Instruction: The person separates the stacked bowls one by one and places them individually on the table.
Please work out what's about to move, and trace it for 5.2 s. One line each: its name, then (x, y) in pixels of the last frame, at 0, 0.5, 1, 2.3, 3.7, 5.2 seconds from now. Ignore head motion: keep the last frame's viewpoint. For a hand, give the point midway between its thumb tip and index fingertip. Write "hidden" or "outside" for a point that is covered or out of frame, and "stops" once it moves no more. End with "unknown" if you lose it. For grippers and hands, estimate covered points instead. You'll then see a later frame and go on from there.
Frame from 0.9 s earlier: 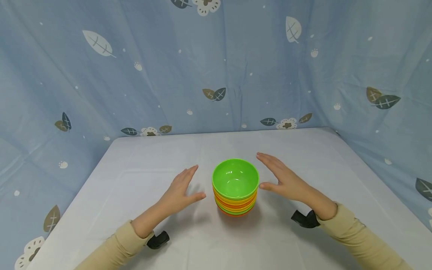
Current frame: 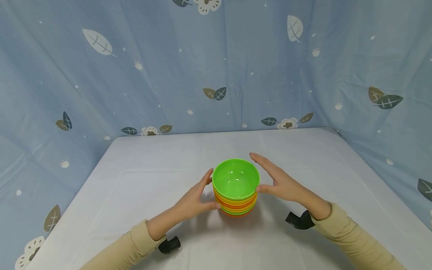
green plastic bowl: (236, 179) (236, 180) (236, 180) (246, 165) (264, 144) hidden
right hand: (250, 172) (245, 175) (242, 179) (254, 165) (274, 143) unknown

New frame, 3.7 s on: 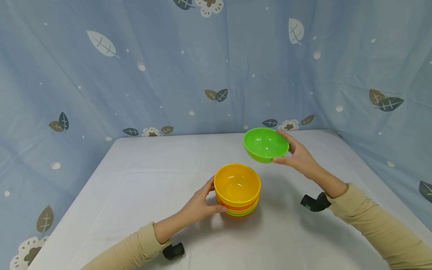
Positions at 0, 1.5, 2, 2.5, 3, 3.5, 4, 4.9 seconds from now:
green plastic bowl: (266, 145) hidden (275, 142) (278, 142) (279, 143) (281, 144) (282, 145) (285, 147)

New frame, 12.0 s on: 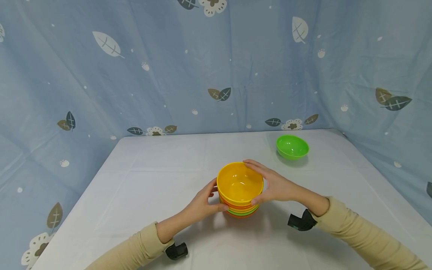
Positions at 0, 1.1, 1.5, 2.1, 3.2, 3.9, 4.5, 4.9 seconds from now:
yellow plastic bowl: (240, 182) (243, 170) (244, 165) (245, 155) (250, 146) (252, 142) (253, 145) (252, 147)

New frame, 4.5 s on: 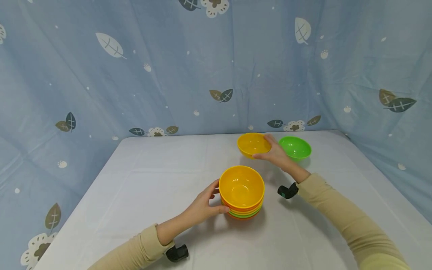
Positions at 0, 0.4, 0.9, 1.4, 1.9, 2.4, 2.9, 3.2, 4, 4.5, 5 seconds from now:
right hand: (258, 146) (257, 148) (257, 150) (258, 150) (258, 149) (260, 148) (260, 149) (262, 154) (266, 171) (258, 186) (253, 190)

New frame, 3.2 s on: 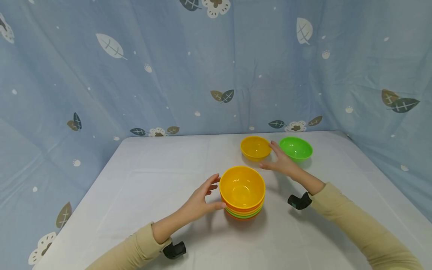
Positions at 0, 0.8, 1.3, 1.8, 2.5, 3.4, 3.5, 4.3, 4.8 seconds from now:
yellow plastic bowl: (242, 188) (242, 188) (242, 188) (242, 188) (242, 187) (243, 187) (242, 186) (235, 174) (229, 166)
left hand: (222, 190) (223, 186) (227, 186) (231, 187) (234, 187) (234, 186) (234, 185) (226, 174) (220, 166)
right hand: (264, 154) (267, 172) (259, 186) (254, 191) unknown

